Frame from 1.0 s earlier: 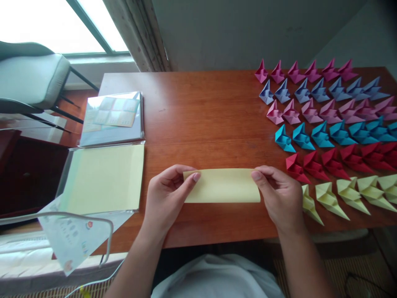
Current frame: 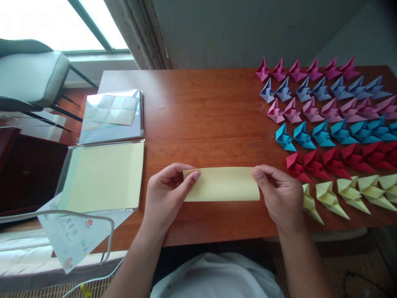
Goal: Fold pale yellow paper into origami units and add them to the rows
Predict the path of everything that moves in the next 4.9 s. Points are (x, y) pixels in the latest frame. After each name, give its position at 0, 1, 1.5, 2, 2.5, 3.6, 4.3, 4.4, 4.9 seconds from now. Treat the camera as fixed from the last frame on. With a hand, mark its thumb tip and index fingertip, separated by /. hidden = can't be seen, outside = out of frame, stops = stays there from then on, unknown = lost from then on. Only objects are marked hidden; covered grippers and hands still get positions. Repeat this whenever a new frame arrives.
pale yellow paper sheet: (221, 185) (220, 186) (217, 194) (217, 175) (216, 174) (215, 168) (219, 172) stops
left hand: (201, 174)/(196, 174) (199, 174)/(193, 176) (196, 182)/(190, 186) (193, 164)/(193, 169) (194, 163)/(195, 155) (217, 199)/(217, 179) (225, 247)/(219, 179) (225, 247)/(219, 180) (216, 247)/(217, 182)
right hand: (252, 172)/(251, 172) (253, 172)/(250, 177) (248, 176)/(250, 185) (242, 162)/(246, 171) (241, 161)/(245, 162) (230, 188)/(218, 174) (248, 207)/(230, 182) (257, 209)/(242, 182) (240, 212)/(226, 186)

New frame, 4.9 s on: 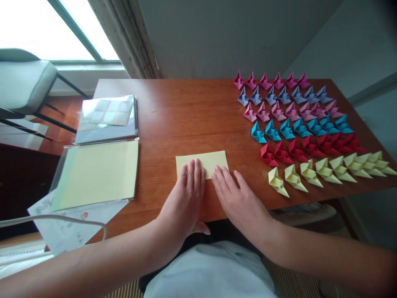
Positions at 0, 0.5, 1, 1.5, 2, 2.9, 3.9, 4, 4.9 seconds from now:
pale yellow paper sheet: (205, 165) (202, 166) (202, 166) (202, 166) (202, 166) (199, 159) (219, 172) (216, 173) (211, 180)
left hand: (206, 231)/(205, 173) (196, 235)/(189, 186) (222, 225)/(205, 182) (220, 219)/(203, 181) (195, 211)/(184, 181) (196, 191)/(197, 174) (211, 182)/(214, 185) (209, 181)/(213, 184) (204, 167)/(203, 175)
right hand: (224, 197)/(212, 176) (220, 196)/(210, 175) (224, 196)/(214, 177) (236, 193)/(224, 176) (241, 191)/(228, 173) (225, 172)/(214, 165) (224, 164)/(222, 165) (222, 164)/(220, 162) (213, 166)/(214, 168)

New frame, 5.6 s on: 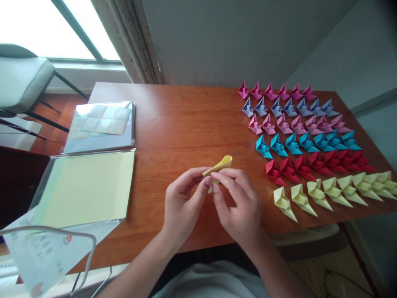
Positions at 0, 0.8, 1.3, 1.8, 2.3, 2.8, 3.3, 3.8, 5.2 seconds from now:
pale yellow paper sheet: (217, 168) (219, 194) (219, 194) (219, 194) (219, 194) (221, 195) (219, 198) (218, 196) (214, 191)
left hand: (212, 180)/(213, 173) (216, 183)/(216, 185) (216, 182)/(216, 184) (215, 182)/(217, 183) (215, 181)/(216, 183) (218, 183)/(218, 186) (215, 184)/(217, 188) (211, 184)/(213, 187) (205, 180)/(207, 180)
right hand: (215, 187)/(209, 177) (223, 179)/(223, 180) (223, 179)/(223, 180) (223, 179)/(223, 180) (224, 179)/(223, 180) (224, 181)/(225, 183) (225, 182)/(223, 181) (230, 179)/(227, 181) (225, 181)/(221, 186)

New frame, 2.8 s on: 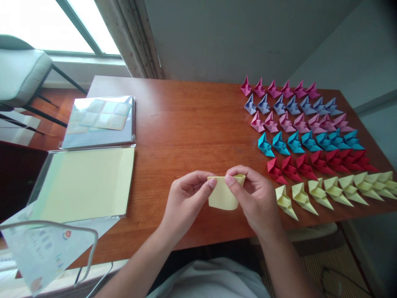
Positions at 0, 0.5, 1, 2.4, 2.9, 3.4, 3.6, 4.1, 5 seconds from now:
pale yellow paper sheet: (223, 193) (220, 195) (219, 194) (215, 188) (209, 184) (210, 180) (211, 180) (219, 179) (220, 206)
left hand: (219, 181)/(220, 183) (217, 181)/(218, 185) (213, 181)/(214, 184) (206, 177)/(208, 177) (200, 172)/(201, 171) (198, 170)/(198, 171) (199, 170)/(198, 172) (205, 173)/(206, 176) (219, 182)/(213, 188)
right hand: (226, 178)/(226, 180) (227, 180)/(225, 179) (231, 176)/(229, 179) (227, 179)/(222, 183) (222, 183)/(221, 192) (226, 183)/(232, 199) (229, 182)/(237, 200) (238, 173)/(233, 175) (230, 190)/(227, 194)

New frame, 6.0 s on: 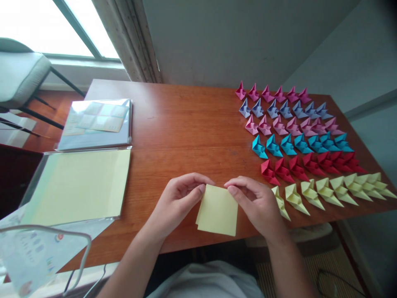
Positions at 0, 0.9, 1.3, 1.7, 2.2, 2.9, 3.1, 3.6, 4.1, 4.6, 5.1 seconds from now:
pale yellow paper sheet: (218, 210) (209, 193) (202, 199) (200, 200) (199, 203) (199, 204) (199, 205) (199, 204) (199, 204) (200, 204) (197, 198)
left hand: (211, 186)/(214, 188) (197, 179)/(201, 173) (185, 198)/(195, 186) (182, 198)/(196, 187) (183, 199)/(196, 188) (185, 200)/(196, 186) (185, 200)/(196, 185) (185, 199)/(196, 185) (186, 200)/(196, 186) (185, 201)/(195, 188) (185, 213)/(200, 200)
right hand: (228, 188)/(224, 189) (221, 188)/(217, 190) (218, 187)/(215, 188) (221, 190)/(228, 202) (218, 202)/(203, 192) (212, 215)/(203, 210) (211, 215)/(202, 210) (213, 217)/(205, 215) (213, 218)/(204, 215) stops

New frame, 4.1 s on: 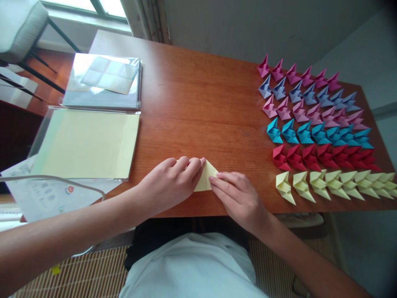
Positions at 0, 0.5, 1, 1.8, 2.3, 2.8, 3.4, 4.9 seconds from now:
pale yellow paper sheet: (205, 178) (206, 177) (204, 172) (208, 177) (209, 177) (209, 176) (209, 176) (216, 170)
left hand: (192, 172)/(203, 161) (192, 173)/(202, 163) (190, 185)/(205, 175) (197, 194)/(208, 174) (198, 193)/(206, 176) (198, 190)/(207, 174) (197, 192)/(207, 172) (213, 170)/(205, 181)
right hand: (217, 192)/(209, 188) (218, 193)/(207, 190) (219, 191)/(207, 189) (210, 158)/(214, 162) (216, 165)/(228, 170) (237, 183)/(246, 185) (237, 184)/(238, 189) (240, 171)/(245, 149)

